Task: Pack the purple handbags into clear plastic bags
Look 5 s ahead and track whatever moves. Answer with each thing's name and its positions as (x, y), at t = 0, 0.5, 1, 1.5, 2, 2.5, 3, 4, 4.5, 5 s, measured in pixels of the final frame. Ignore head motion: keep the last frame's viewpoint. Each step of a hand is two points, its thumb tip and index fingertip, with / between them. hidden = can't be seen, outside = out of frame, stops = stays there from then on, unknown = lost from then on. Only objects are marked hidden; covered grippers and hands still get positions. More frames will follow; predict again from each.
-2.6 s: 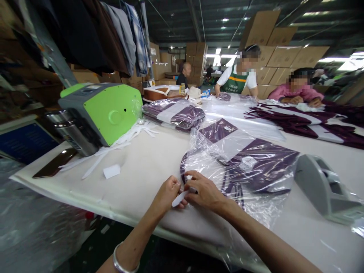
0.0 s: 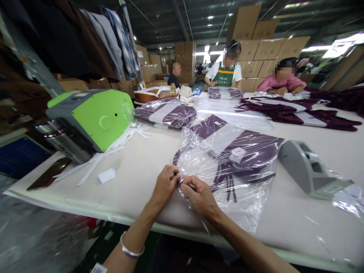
purple handbag in clear plastic bag: (229, 153) (223, 151) (221, 150) (221, 154) (225, 156) (223, 156) (220, 152) (217, 149) (221, 150) (221, 150)
white paper strip: (180, 180) (174, 175) hidden hidden hidden hidden hidden hidden hidden hidden
left hand: (176, 175)/(179, 174) (171, 172)/(172, 169) (173, 170)/(172, 164) (170, 172)/(173, 169) (173, 179)/(176, 180) (188, 195)/(192, 195) (188, 180)/(190, 182) (205, 149)/(207, 147) (211, 144)/(210, 148) (213, 142)/(210, 145)
right hand: (184, 186)/(184, 189) (176, 188)/(172, 186) (166, 196)/(168, 178) (167, 205)/(169, 188) (227, 254)/(215, 237) (235, 244)/(223, 235) (233, 237)/(221, 231) (210, 152)/(213, 156) stops

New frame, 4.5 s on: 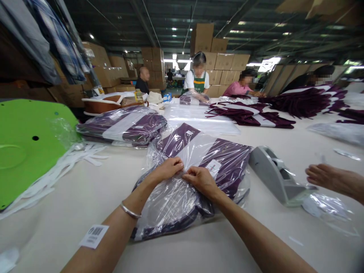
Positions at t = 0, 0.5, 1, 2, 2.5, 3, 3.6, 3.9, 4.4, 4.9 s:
purple handbag in clear plastic bag: (196, 171) (196, 171) (196, 170) (194, 171) (188, 169) (189, 169) (189, 169) (194, 170) (191, 171) (187, 170)
piece of clear tape: hidden hidden hidden hidden hidden hidden (323, 192) (319, 211) (183, 183) (178, 171)
left hand: (184, 166)/(183, 170) (185, 163)/(183, 167) (187, 174)/(184, 173) (182, 169)/(181, 171) (183, 169)/(180, 170) (183, 168)/(180, 170) (184, 169)/(180, 172) (183, 170)/(181, 172) (182, 169)/(180, 171) (179, 169)/(179, 169)
right hand: (184, 176)/(187, 180) (184, 175)/(186, 177) (185, 173)/(184, 168) (212, 196)/(209, 188) (290, 202)/(284, 196) (298, 175)/(295, 180) (331, 189)/(332, 194) (319, 213)/(331, 222) (187, 187)/(192, 189) (186, 179)/(183, 173)

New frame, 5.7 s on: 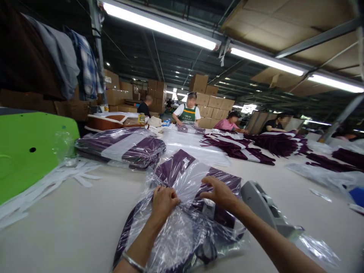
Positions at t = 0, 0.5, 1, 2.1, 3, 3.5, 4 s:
piece of clear tape: hidden hidden (281, 209) (218, 230) (176, 192) hidden hidden
left hand: (178, 199)/(176, 201) (180, 198)/(176, 201) (181, 198)/(175, 201) (177, 193)/(175, 195) (151, 202)/(161, 196) (151, 201)/(160, 196) (154, 196)/(161, 191)
right hand: (203, 192)/(203, 183) (290, 212)/(291, 221) (281, 208)/(288, 215) (224, 238)/(227, 240) (179, 205)/(179, 192) (167, 184)/(172, 170) (184, 173)/(183, 168)

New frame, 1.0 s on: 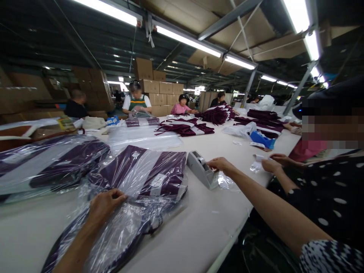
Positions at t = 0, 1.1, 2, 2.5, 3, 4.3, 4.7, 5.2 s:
purple handbag in clear plastic bag: (134, 193) (133, 193) (129, 194) (128, 196) (125, 192) (131, 193) (128, 194) (132, 190)
piece of clear tape: (206, 165) (146, 207) (123, 190) hidden hidden hidden hidden hidden
piece of clear tape: hidden hidden hidden hidden hidden (219, 188) (139, 196) (117, 191)
left hand: (127, 194)/(123, 199) (119, 192)/(119, 195) (89, 215)/(103, 203) (89, 214)/(102, 203) (90, 208)/(100, 198) (77, 220)/(83, 214) (83, 221)/(87, 212) (81, 229)/(93, 209)
right hand: (206, 164)/(210, 166) (148, 211)/(154, 209) (127, 201)/(128, 189) (109, 187)/(115, 171) (122, 170)/(125, 165) (221, 188)/(226, 192) (138, 197)/(145, 199) (124, 200)/(125, 191)

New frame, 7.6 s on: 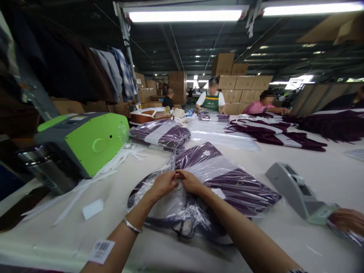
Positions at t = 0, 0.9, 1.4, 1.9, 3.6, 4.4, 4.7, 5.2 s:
purple handbag in clear plastic bag: (205, 187) (202, 186) (201, 185) (202, 188) hidden (315, 126) (266, 156) (225, 181)
left hand: (175, 183)/(175, 181) (181, 189)/(179, 189) (162, 176)/(158, 180) (140, 167)/(138, 170) outside/(363, 106) outside unknown
right hand: (184, 184)/(171, 174) (183, 181)/(174, 173) (176, 171)/(171, 177) (202, 245)/(197, 254) unknown

